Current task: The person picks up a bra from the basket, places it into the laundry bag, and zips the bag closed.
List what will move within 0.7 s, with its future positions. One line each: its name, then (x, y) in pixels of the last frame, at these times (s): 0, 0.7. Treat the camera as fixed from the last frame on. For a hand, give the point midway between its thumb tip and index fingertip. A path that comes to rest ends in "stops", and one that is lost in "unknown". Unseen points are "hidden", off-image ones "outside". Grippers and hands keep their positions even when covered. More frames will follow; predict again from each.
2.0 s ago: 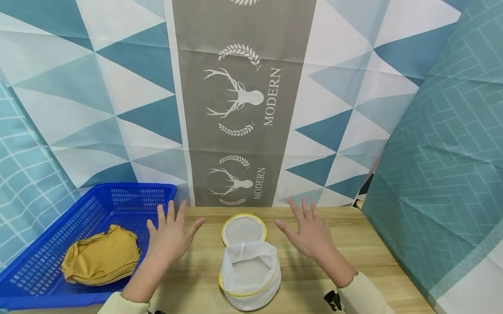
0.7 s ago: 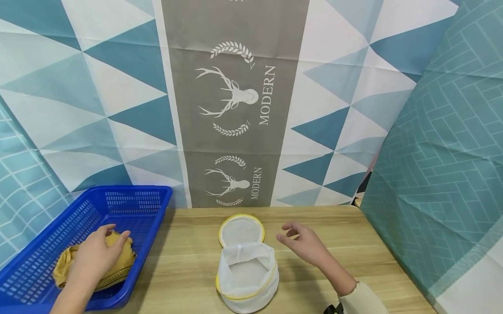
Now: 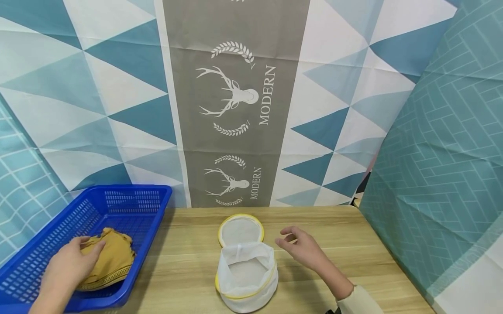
left hand: (87, 243) (73, 252)

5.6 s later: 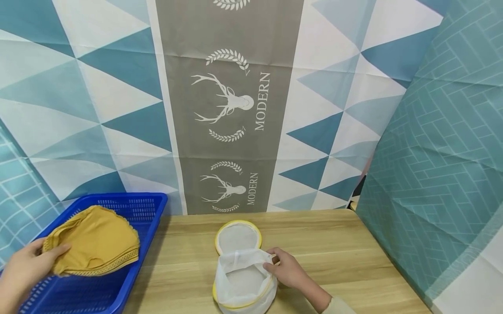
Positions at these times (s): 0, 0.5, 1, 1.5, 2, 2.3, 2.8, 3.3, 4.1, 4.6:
mustard yellow bra: (94, 242) (103, 237) (104, 234) (112, 232) (123, 234) (128, 234) (136, 235) (147, 236) (163, 240) (173, 241)
left hand: (54, 248) (64, 236) (65, 233) (73, 229) (85, 228) (89, 228) (100, 228) (112, 229) (132, 231) (144, 231)

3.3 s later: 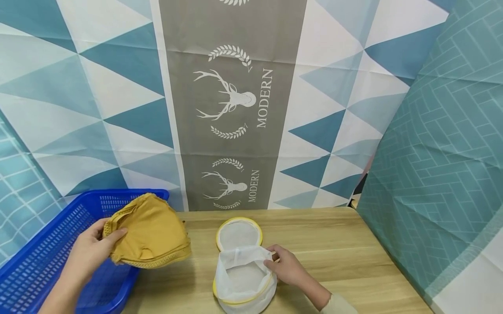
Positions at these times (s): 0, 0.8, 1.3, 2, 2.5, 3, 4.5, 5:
mustard yellow bra: (149, 232) (165, 236) (175, 237) (187, 239) (197, 241) (210, 245) (238, 256) (240, 259)
white mesh laundry bag with yellow trim: (244, 272) (244, 272) (244, 272) (244, 273) (245, 274) (248, 276) (247, 286) (247, 289)
left hand: (114, 225) (134, 227) (146, 227) (160, 228) (170, 229) (184, 229) (221, 234) (228, 237)

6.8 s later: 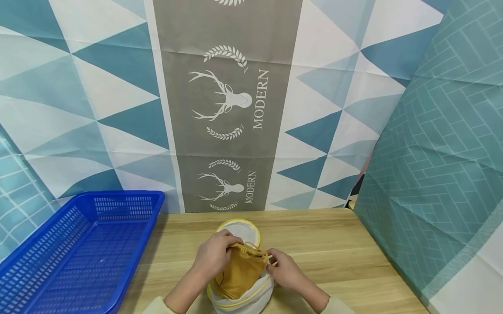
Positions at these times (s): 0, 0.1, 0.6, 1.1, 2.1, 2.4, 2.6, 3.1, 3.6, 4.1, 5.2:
left hand: (232, 249) (233, 250) (232, 253) (234, 255) (242, 257) (246, 257) (244, 253) (229, 251) (211, 266) (214, 271) (217, 260)

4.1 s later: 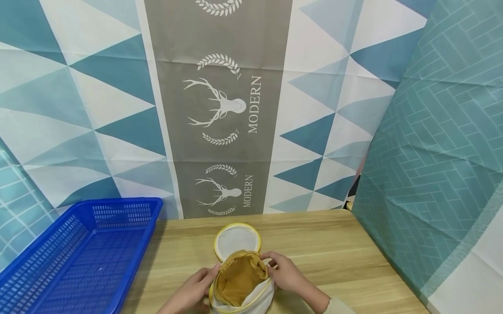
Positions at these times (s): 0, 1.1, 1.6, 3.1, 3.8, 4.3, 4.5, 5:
left hand: (212, 275) (215, 264) (221, 262) (226, 274) (225, 275) (224, 277) (226, 277) (229, 273)
right hand: (257, 268) (252, 264) (249, 272) (247, 273) (247, 271) (252, 268) (250, 272) (251, 274)

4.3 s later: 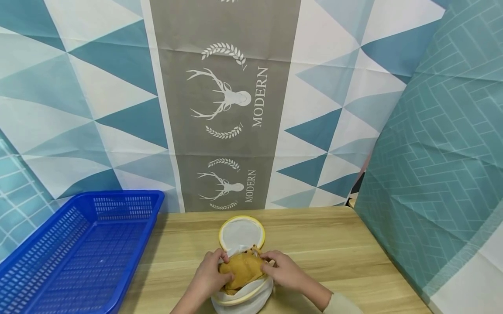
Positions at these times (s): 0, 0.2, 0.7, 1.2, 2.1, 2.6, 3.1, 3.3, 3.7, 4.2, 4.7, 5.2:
left hand: (226, 273) (228, 273) (231, 269) (230, 270) (234, 271) (234, 271) (235, 271) (232, 269) (213, 270) (211, 274) (211, 271) (208, 261)
right hand: (254, 265) (253, 268) (254, 271) (254, 271) (256, 266) (249, 260) (244, 269) stops

